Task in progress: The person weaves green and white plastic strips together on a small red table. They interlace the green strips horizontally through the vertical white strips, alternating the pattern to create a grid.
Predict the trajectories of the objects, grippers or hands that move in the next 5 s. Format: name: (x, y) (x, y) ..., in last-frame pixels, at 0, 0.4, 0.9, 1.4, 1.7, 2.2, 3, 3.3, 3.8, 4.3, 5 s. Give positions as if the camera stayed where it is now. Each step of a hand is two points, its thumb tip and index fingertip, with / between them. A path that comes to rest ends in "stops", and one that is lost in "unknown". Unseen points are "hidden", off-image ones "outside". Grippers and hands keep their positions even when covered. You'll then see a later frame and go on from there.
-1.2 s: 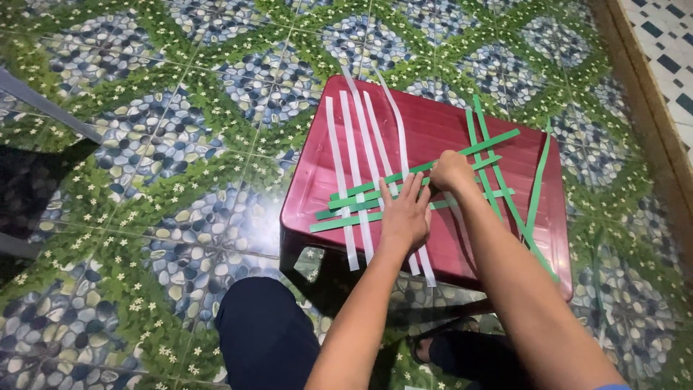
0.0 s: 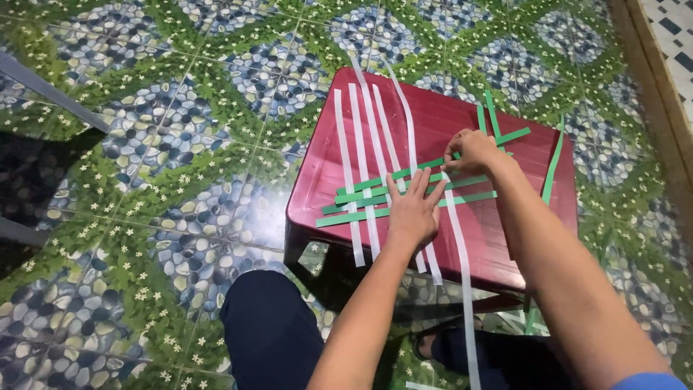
long white plastic strip: (466, 271) (476, 264) (476, 264) (476, 264) (468, 240) (443, 219) (444, 215) (445, 215) (443, 212) (441, 212) (455, 226)
left hand: (437, 206)/(446, 182) (437, 206)/(447, 184) (437, 204)/(446, 182) (438, 206)/(445, 182) (435, 206)/(436, 176) (434, 203)/(434, 175) (434, 201)/(421, 173) (434, 200)/(422, 173) (431, 199)/(420, 172) (432, 195)/(416, 169) (392, 167)/(383, 138)
right hand: (444, 169)/(446, 159) (442, 169)/(446, 158) (444, 169)/(443, 157) (469, 215)/(472, 196) (466, 247)/(470, 238) (439, 220)/(441, 209) (437, 227)/(439, 214) (442, 241)/(444, 229) (435, 226)/(433, 215) (437, 223)/(435, 210) (437, 222)/(437, 208)

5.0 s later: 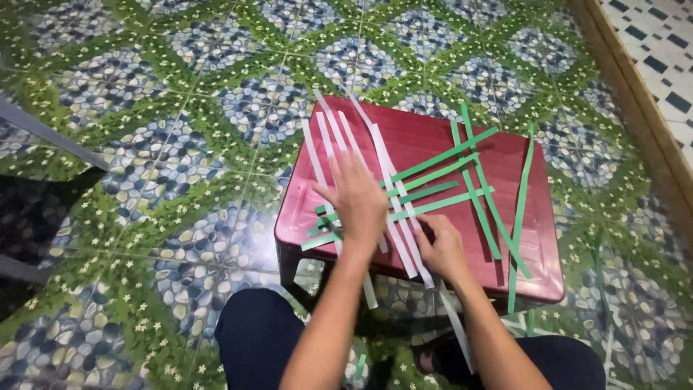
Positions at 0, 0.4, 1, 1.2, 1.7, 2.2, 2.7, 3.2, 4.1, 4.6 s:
white plastic strip: (329, 152) (329, 152) (345, 211) stops
white plastic strip: (340, 141) (340, 141) (340, 141) (340, 141) (340, 141) (346, 174) (335, 176) (343, 174) stops
white plastic strip: (357, 152) (357, 152) (357, 152) (357, 152) (357, 152) (357, 152) (357, 152) (357, 152) (361, 198) (359, 199)
left hand: (366, 182)/(356, 156) (315, 211)/(308, 185) (319, 212)/(315, 187) (319, 212)/(315, 187) (319, 212)/(315, 187) (319, 212)/(316, 187) (319, 212)/(315, 186) (319, 211)/(315, 187) (319, 212)/(315, 187) (315, 216)/(313, 184)
right hand: (417, 231)/(416, 218) (387, 228)/(386, 214) (351, 247)/(347, 230) (357, 247)/(349, 230) (370, 240)/(368, 221) (378, 246)/(367, 224) (377, 248)/(363, 225) (373, 245)/(375, 233) (379, 270)/(371, 245) (397, 272)/(375, 251)

